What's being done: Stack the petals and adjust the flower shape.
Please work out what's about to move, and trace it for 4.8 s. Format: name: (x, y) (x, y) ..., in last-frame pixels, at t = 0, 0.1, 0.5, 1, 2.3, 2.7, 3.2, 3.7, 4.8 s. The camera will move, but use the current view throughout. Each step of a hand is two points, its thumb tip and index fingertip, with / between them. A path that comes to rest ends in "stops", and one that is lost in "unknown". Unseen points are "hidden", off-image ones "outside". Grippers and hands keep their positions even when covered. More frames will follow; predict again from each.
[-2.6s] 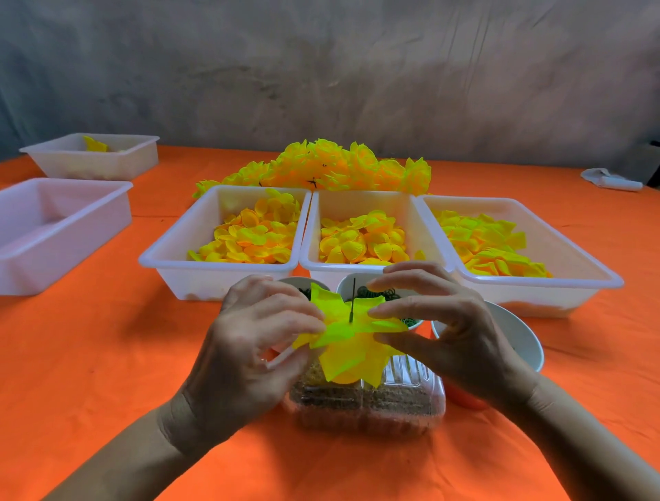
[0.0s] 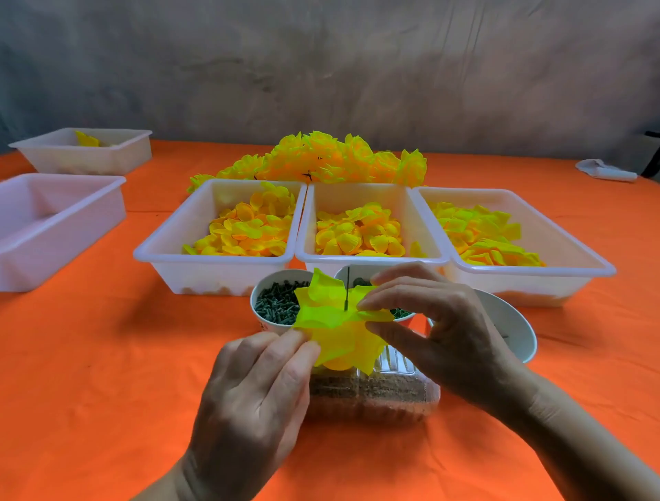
yellow fabric flower: hidden (343, 324) (342, 320) (342, 321) (345, 339) (354, 334) stops

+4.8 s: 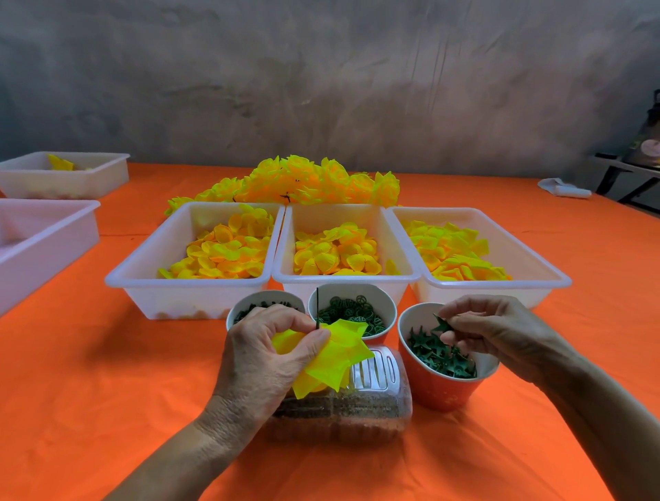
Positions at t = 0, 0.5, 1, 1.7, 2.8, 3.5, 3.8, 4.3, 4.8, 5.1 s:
yellow fabric flower: (328, 355) (327, 355) (327, 356) (322, 357) stops
green star-shaped plastic calyx: (444, 326) (404, 309) (338, 279) (311, 289) (312, 293) (315, 323) (322, 323) (320, 330) stops
left hand: (327, 339)/(319, 330) (329, 337)/(319, 332) (328, 332)/(317, 332) (336, 328)/(320, 329) (330, 329)/(320, 329) (316, 333)/(299, 317) (318, 319)/(317, 311) (320, 326)/(314, 328) (316, 326)/(313, 322) (318, 335)/(318, 324)

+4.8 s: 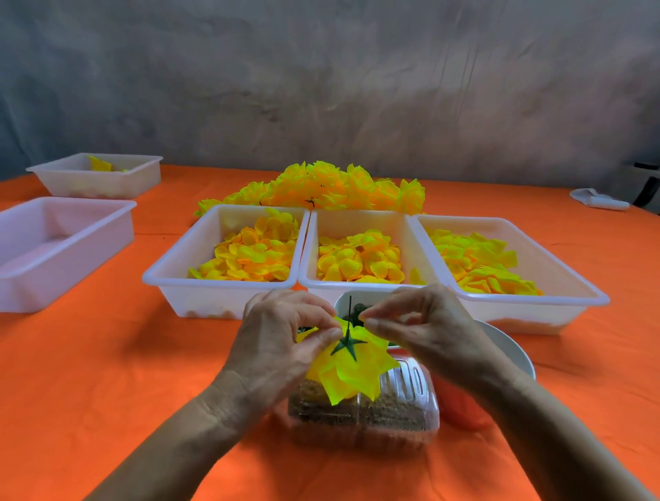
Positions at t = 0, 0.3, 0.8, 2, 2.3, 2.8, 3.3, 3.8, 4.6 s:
left hand: (345, 334)/(343, 330) (347, 343)/(347, 332) (347, 343)/(339, 342) (357, 310)/(351, 318) (355, 332)/(348, 329) (355, 346)/(350, 339) (357, 317)/(353, 321) (357, 317)/(352, 320) (360, 314)/(353, 306)
right hand: (356, 323)/(355, 325) (339, 342)/(345, 345) (341, 344)/(347, 341) (332, 340)/(335, 340) (335, 343)/(339, 336) (340, 346)/(343, 330) (334, 335)/(347, 338) (334, 341)/(342, 347) (339, 327)/(350, 351)

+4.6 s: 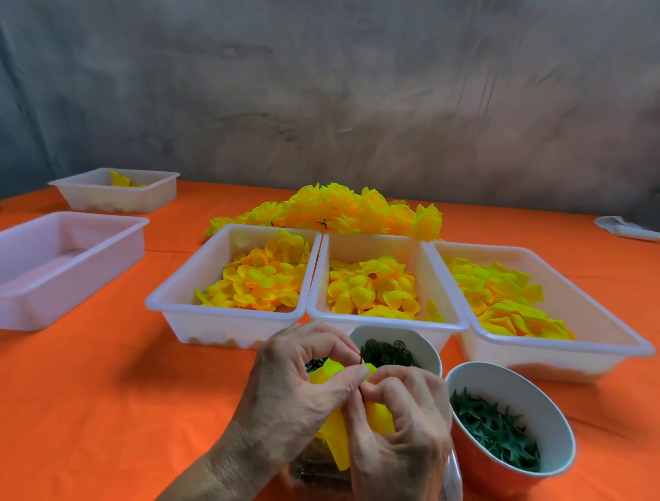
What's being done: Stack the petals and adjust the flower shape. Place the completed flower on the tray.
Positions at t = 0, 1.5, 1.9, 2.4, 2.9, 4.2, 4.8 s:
yellow fabric flower: (346, 415) (354, 425) (357, 425) (349, 386) (403, 268) (353, 247) (350, 255)
left hand: (374, 368)/(366, 355) (370, 378)/(365, 370) (378, 365)/(364, 372) (301, 328)/(312, 349) (304, 279)/(317, 304) (332, 223)/(336, 238) (335, 237)/(334, 237)
right hand: (349, 377)/(361, 404) (341, 388)/(345, 393) (342, 393)/(346, 392) (348, 353)/(350, 355) (412, 251)/(408, 252) (350, 266)/(353, 261) (353, 277)/(349, 268)

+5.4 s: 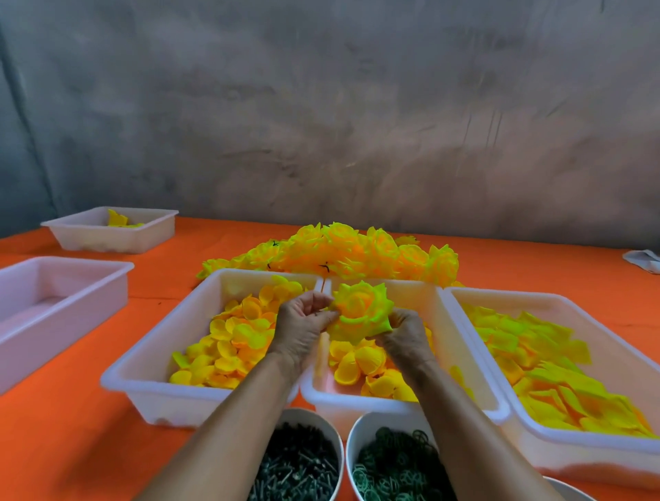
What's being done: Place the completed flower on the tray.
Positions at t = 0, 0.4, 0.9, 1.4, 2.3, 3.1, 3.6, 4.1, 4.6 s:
yellow fabric flower: (360, 310) (367, 304) (370, 302) (354, 318) (365, 309) (375, 307) (367, 313) (369, 314) (365, 307)
left hand: (340, 313)/(336, 304) (346, 302)/(337, 303) (344, 302)/(334, 306) (339, 300)/(326, 311) (336, 290)/(329, 296) (350, 299)/(343, 317) (353, 311)/(345, 319) (350, 312)/(343, 318) (346, 303)/(342, 309)
right hand: (363, 332)/(361, 328) (361, 321)/(366, 298) (364, 314)/(370, 300) (357, 327)/(362, 331) (366, 315)/(369, 312) unknown

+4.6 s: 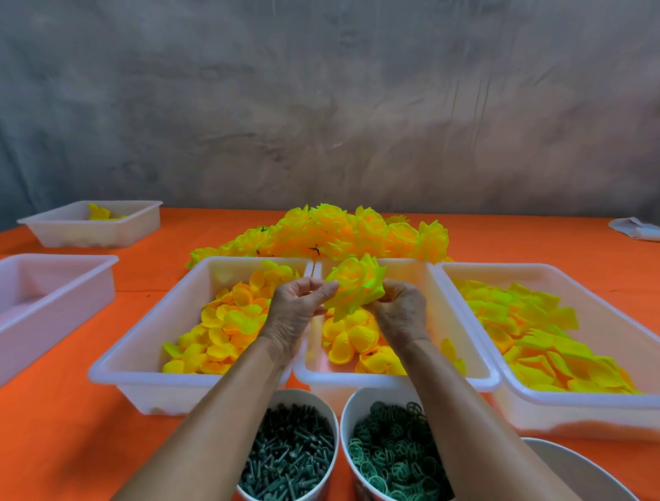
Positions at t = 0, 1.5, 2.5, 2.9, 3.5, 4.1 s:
yellow fabric flower: (354, 285) (350, 289) (270, 209) (256, 200) (237, 237) (237, 237)
green star-shaped plastic calyx: hidden hidden (272, 222) (259, 209) hidden hidden
left hand: (336, 283)/(332, 289) (322, 289)/(324, 272) (278, 297)/(288, 300) (280, 296)/(290, 301) (273, 306)/(281, 307) (235, 289)/(239, 282)
right hand: (350, 293)/(356, 296) (347, 304)/(354, 298) (267, 236)/(268, 231) (257, 223)/(256, 221) (286, 255)/(286, 249) (296, 282)/(294, 284)

